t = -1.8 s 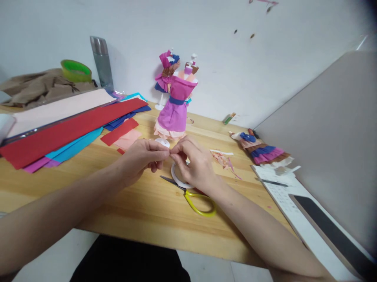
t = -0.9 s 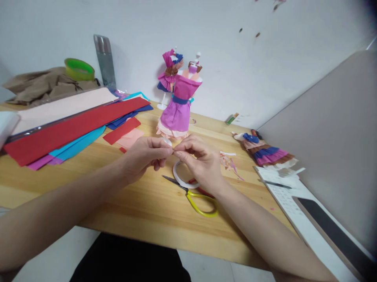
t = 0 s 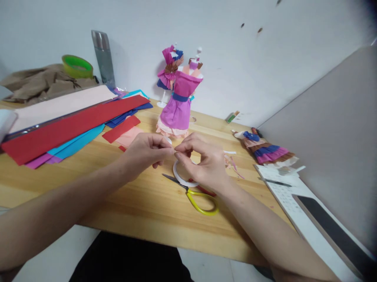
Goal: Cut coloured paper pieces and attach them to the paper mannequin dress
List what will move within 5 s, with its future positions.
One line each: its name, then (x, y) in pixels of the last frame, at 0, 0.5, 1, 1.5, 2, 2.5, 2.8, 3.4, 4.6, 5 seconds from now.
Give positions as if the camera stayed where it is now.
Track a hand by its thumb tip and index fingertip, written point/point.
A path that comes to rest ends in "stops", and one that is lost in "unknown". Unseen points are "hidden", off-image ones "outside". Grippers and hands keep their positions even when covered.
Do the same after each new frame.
cream and brown pleated paper bow: hidden hidden hidden (147, 144) (149, 143) (147, 145) (147, 146) (168, 153) (183, 161) (183, 166)
small piece of double-sided tape: (175, 151) (176, 154) (177, 153) (172, 153) (170, 154) (170, 154) (170, 154) (178, 155) (187, 153) (184, 158)
left hand: (175, 152)/(171, 154) (174, 156)/(172, 159) (164, 136)/(167, 131) (143, 142)/(144, 146) (146, 144)/(146, 145) (140, 138)/(145, 140) (140, 145)/(145, 146) (165, 160)/(163, 152) (168, 156)/(184, 160) (171, 163)/(185, 166)
right hand: (177, 151)/(177, 157) (183, 155)/(179, 163) (184, 155)/(180, 163) (177, 156)/(178, 163) (176, 156)/(177, 163) (177, 155)/(177, 163) (176, 155)/(177, 162) (179, 157)/(183, 158) (193, 153)/(196, 164) (195, 158)/(192, 166)

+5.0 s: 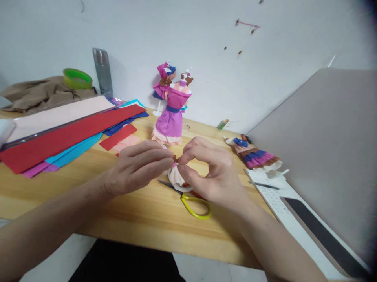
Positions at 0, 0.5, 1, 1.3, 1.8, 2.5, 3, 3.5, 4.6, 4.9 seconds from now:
cream and brown pleated paper bow: (176, 171) (179, 173) (179, 172) (174, 166) (173, 164) (171, 163) (171, 162) (169, 158) (173, 162) (173, 164)
left hand: (165, 168)/(177, 170) (172, 168)/(178, 171) (170, 166)/(176, 171) (169, 160)/(178, 164) (168, 160)/(174, 162) (166, 159)/(171, 163) (168, 158)/(175, 158) (173, 161)/(177, 153) (168, 160)/(178, 157) (169, 161)/(178, 160)
right hand: (186, 163)/(183, 171) (184, 163)/(181, 175) (183, 165)/(178, 175) (191, 164)/(174, 169) (190, 166)/(169, 166) (178, 174)/(169, 159) (175, 161)/(170, 164) (177, 158)/(171, 159) (180, 163)/(172, 163) (179, 166)/(171, 164)

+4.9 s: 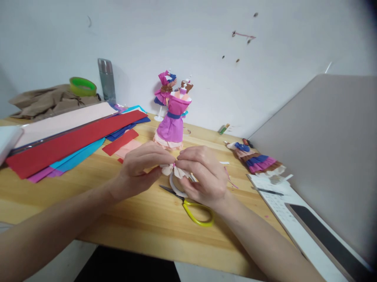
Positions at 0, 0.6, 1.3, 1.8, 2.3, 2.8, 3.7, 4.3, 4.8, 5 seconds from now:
cream and brown pleated paper bow: (174, 169) (172, 165) (173, 166) (172, 163) (168, 152) (170, 158) (165, 148) (168, 122) stops
left hand: (170, 166)/(179, 165) (169, 162)/(172, 163) (171, 165)/(176, 164) (171, 161)/(175, 162) (163, 152)/(168, 151) (167, 156)/(173, 156) (163, 149)/(162, 147) (167, 119)/(163, 113) (168, 119)/(166, 110) (168, 119)/(167, 110)
right hand: (180, 172)/(172, 170) (172, 176)/(170, 162) (180, 167)/(173, 169) (178, 163)/(171, 164) (182, 156)/(177, 141) (176, 159)/(170, 157) (173, 162)/(171, 142) (189, 109)/(186, 107) (182, 113)/(176, 113) (182, 113)/(176, 110)

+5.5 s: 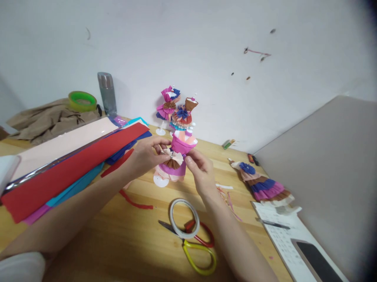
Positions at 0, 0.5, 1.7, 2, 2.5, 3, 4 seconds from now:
right hand: (184, 156)/(178, 150) (176, 160)/(177, 150) (173, 160)/(175, 148) stops

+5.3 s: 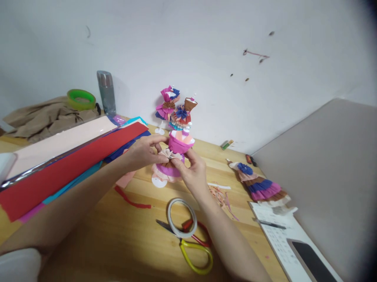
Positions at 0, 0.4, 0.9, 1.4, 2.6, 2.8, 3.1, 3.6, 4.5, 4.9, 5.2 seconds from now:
thin red paper strip: (132, 203) (132, 203) (132, 203) (132, 203) (132, 203) (135, 200) (139, 196) (138, 196) (143, 195) (174, 194) (183, 177)
left hand: (168, 160)/(173, 145) (150, 143)/(152, 134) (169, 160)/(172, 150) (171, 157)/(171, 151) (133, 190)/(133, 191) unknown
right hand: (172, 157)/(172, 150) (177, 157)/(173, 151) (169, 157)/(170, 149) (172, 156)/(170, 150) (171, 157)/(173, 153) (170, 157)/(173, 153) (169, 158)/(172, 153) (170, 158)/(171, 150) (207, 182)/(198, 182) (169, 206)/(166, 184) (188, 176)/(189, 179)

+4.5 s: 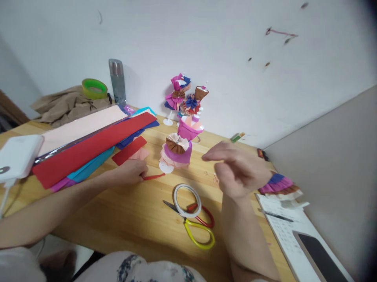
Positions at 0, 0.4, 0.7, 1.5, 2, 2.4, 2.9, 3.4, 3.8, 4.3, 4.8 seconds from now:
thin red paper strip: (153, 177) (183, 168) (193, 153) (192, 134) (187, 135) (185, 133) (186, 132) (184, 136) (185, 138) (176, 130) (193, 143)
left hand: (140, 178)/(141, 179) (168, 175)/(163, 171) (178, 160)/(179, 160) (175, 125)/(175, 133) (172, 127)/(174, 131) (172, 125)/(175, 129) (172, 122)/(175, 126) (171, 128)/(174, 132) (172, 130)/(174, 135) (171, 132)/(177, 130) (177, 138)/(175, 137)
right hand: (216, 161)/(206, 161) (178, 180)/(176, 162) (197, 157)/(197, 160) (201, 141)/(197, 148) (197, 141)/(194, 147) (198, 142)/(194, 145) (199, 141)/(194, 143) (196, 143)/(190, 146) (195, 146)/(192, 149) (195, 147)/(191, 148) (193, 149)/(190, 151)

